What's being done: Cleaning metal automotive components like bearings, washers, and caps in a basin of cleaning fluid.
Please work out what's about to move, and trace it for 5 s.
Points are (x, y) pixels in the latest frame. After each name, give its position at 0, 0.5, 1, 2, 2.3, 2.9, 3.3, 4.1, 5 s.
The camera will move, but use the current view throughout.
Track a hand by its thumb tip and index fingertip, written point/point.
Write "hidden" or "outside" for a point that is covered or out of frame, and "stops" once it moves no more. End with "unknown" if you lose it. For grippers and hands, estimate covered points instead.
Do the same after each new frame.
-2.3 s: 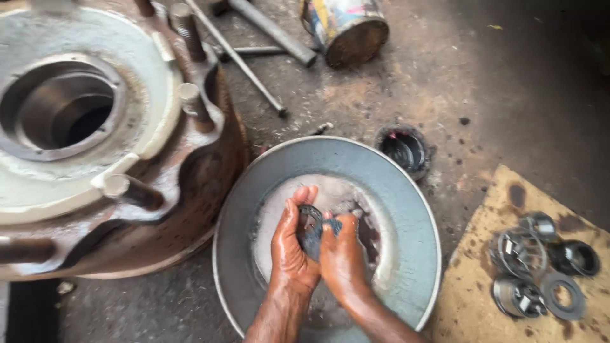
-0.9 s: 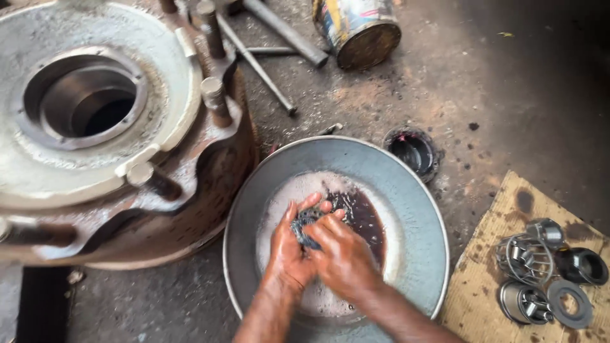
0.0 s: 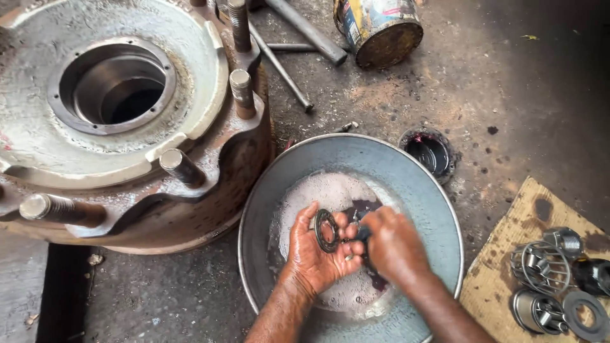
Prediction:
perforated metal ring washer: (326, 231) (334, 226) (341, 222) (333, 215) (333, 213) (334, 210) (319, 209) (333, 213) (437, 220)
dark blue scrubbing rag: (363, 232) (331, 233) (364, 202) (342, 229) (339, 222) (348, 240) (372, 243) (359, 216) (351, 254)
left hand: (311, 202)/(342, 220) (321, 203)/(345, 201) (327, 210)/(348, 205) (320, 197)/(335, 194) (323, 196)/(343, 190) (312, 189)/(330, 184) (295, 192)/(317, 181) (311, 201)/(317, 208) (312, 212)/(306, 204)
right hand: (377, 241)/(365, 224) (335, 252)/(320, 226) (364, 208)/(373, 191) (348, 243)/(345, 230) (358, 227)/(352, 209) (343, 233)/(343, 234) (368, 257)/(373, 229) (348, 222)/(356, 210) (459, 221)/(467, 236)

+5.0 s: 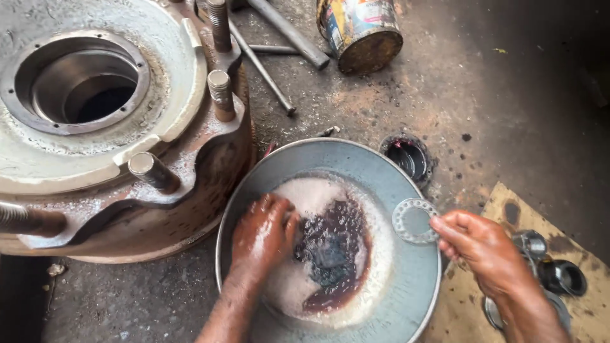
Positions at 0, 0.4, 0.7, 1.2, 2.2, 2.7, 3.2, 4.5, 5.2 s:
perforated metal ring washer: (416, 221) (416, 238) (423, 218) (396, 216) (482, 329) (494, 331) (508, 333) stops
flanged metal hub cap: (406, 159) (406, 159) (406, 159) (406, 159) (406, 159) (407, 153) (482, 120) (343, 202) (308, 193)
left hand: (293, 212)/(287, 204) (296, 217)/(290, 211) (310, 216)/(306, 211) (373, 219)/(379, 217) (301, 185)/(300, 187) (305, 184)/(307, 189) (329, 175)/(344, 178) (315, 173)/(339, 173) (281, 165)/(309, 168)
right hand: (437, 222)/(444, 237) (433, 226)/(444, 239) (450, 225)/(443, 229) (426, 229)/(412, 228) (492, 318)/(490, 314) (417, 172)/(416, 174) (499, 130)/(499, 117) (319, 255)/(328, 223) (401, 211)/(364, 216)

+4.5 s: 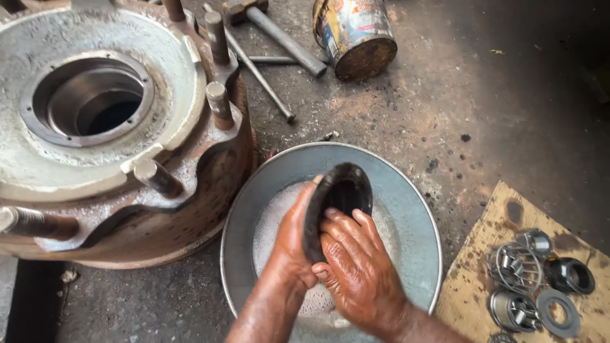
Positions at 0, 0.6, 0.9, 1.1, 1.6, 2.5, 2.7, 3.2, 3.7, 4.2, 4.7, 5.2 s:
dark blue scrubbing rag: (334, 264) (334, 264) (334, 264) hidden hidden hidden hidden (337, 237) (338, 244) (350, 245) (360, 233) (322, 223)
flanged metal hub cap: (338, 212) (309, 204) (302, 198) (319, 211) (316, 216) (312, 223) (311, 224) (322, 234) (336, 250) (319, 231) (308, 225) (314, 218)
left hand: (313, 185)/(337, 184) (281, 178)/(308, 180) (269, 169)/(310, 165) (251, 169)/(289, 159) (160, 234)/(186, 206) (279, 208)/(304, 201) (272, 206)/(304, 199) (302, 202)/(327, 208) (317, 217)/(337, 219) (303, 209)/(315, 199) (284, 203)/(301, 200) (304, 204)/(309, 202)
right hand: (319, 263)/(327, 233) (397, 219)/(362, 225) (427, 169)/(388, 180) (385, 61)/(364, 74) outside (337, 263)/(344, 246) (335, 259)/(323, 244) (336, 239)/(334, 223) (343, 206)/(346, 202) (366, 241)/(382, 226) (363, 233)/(356, 221) (319, 229)/(324, 219)

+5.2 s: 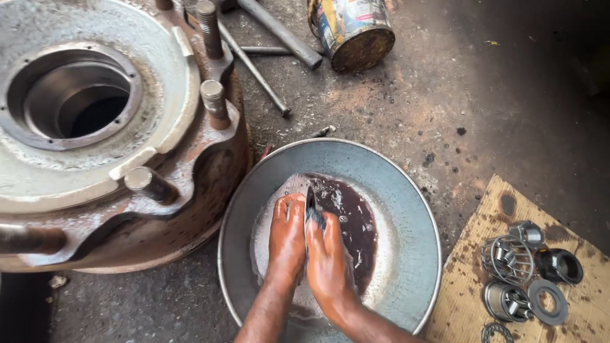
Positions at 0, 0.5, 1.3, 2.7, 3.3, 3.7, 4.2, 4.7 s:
dark blue scrubbing rag: (316, 221) (324, 253) (349, 245) (345, 242) (303, 233) (314, 237) (310, 252) (330, 239)
flanged metal hub cap: (309, 217) (310, 230) (300, 217) (302, 213) (304, 232) (311, 235) (311, 240) (326, 239)
left hand: (297, 202)/(303, 199) (297, 193)/(317, 202) (269, 190)/(295, 191) (278, 190)/(295, 173) (285, 194)/(305, 200) (297, 207)/(307, 199) (286, 211)/(305, 210) (308, 206)/(327, 210)
right hand: (314, 228)/(319, 216) (348, 268)/(325, 262) (355, 248)/(347, 232) (332, 251)/(342, 210) (308, 242)/(296, 223) (305, 243)/(305, 245) (312, 263)/(305, 237) (335, 230)/(326, 216)

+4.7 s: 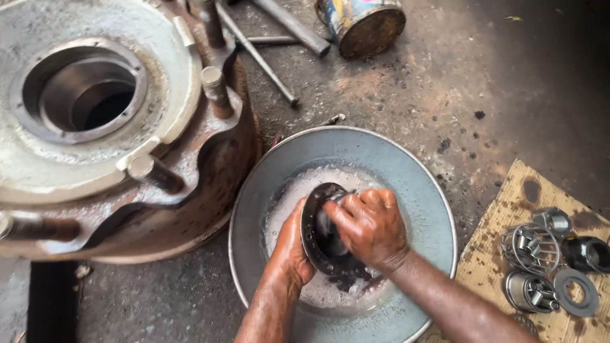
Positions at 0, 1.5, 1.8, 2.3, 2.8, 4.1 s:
dark blue scrubbing rag: (334, 229) (344, 233) (365, 199) (381, 187) (350, 211) (320, 211)
flanged metal hub cap: (330, 229) (326, 211) (327, 193) (317, 214) (302, 211) (316, 226)
left hand: (311, 195)/(330, 200) (325, 193)/(325, 178) (345, 202)/(323, 179) (279, 178)/(306, 183) (280, 177)/(304, 178) (301, 198)/(313, 191)
right hand: (339, 219)/(329, 205) (352, 212)/(328, 215) (360, 193)/(353, 190) (369, 188)/(398, 179) (360, 211)/(360, 192) (320, 226)/(326, 202)

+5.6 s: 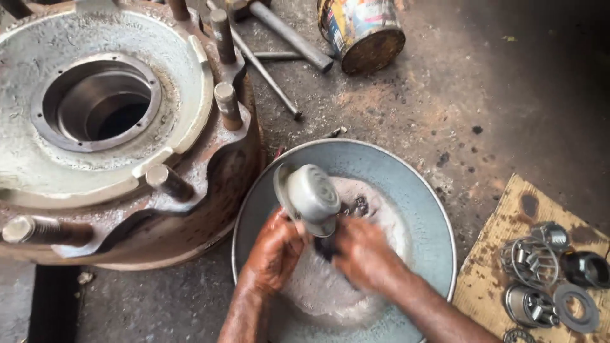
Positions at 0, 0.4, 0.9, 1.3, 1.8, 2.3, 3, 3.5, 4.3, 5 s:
dark blue scrubbing rag: (326, 247) (365, 231) (359, 218) (324, 224) (335, 218) (326, 230) (334, 242) (340, 228) (328, 228) (346, 244)
flanged metal hub cap: (308, 196) (308, 218) (347, 242) (323, 239) (329, 239) (331, 236) (308, 209) (305, 217) (326, 228) (294, 206)
left hand: (298, 225)/(309, 203) (287, 199)/(312, 205) (336, 221)/(337, 244) (306, 210)/(335, 217) (322, 202)/(340, 231) (300, 204)/(331, 221) (268, 203)/(284, 201) (273, 204)/(306, 205) (306, 196)/(330, 210) (231, 204)/(272, 185)
right hand: (338, 264)/(329, 235) (374, 227)/(367, 212) (358, 202)/(349, 204) (329, 231)/(337, 218) (336, 226)/(342, 210) (323, 252)/(325, 229) (340, 256)/(346, 230) (345, 232)/(343, 215) (332, 238)/(337, 212) (346, 247)/(354, 226)

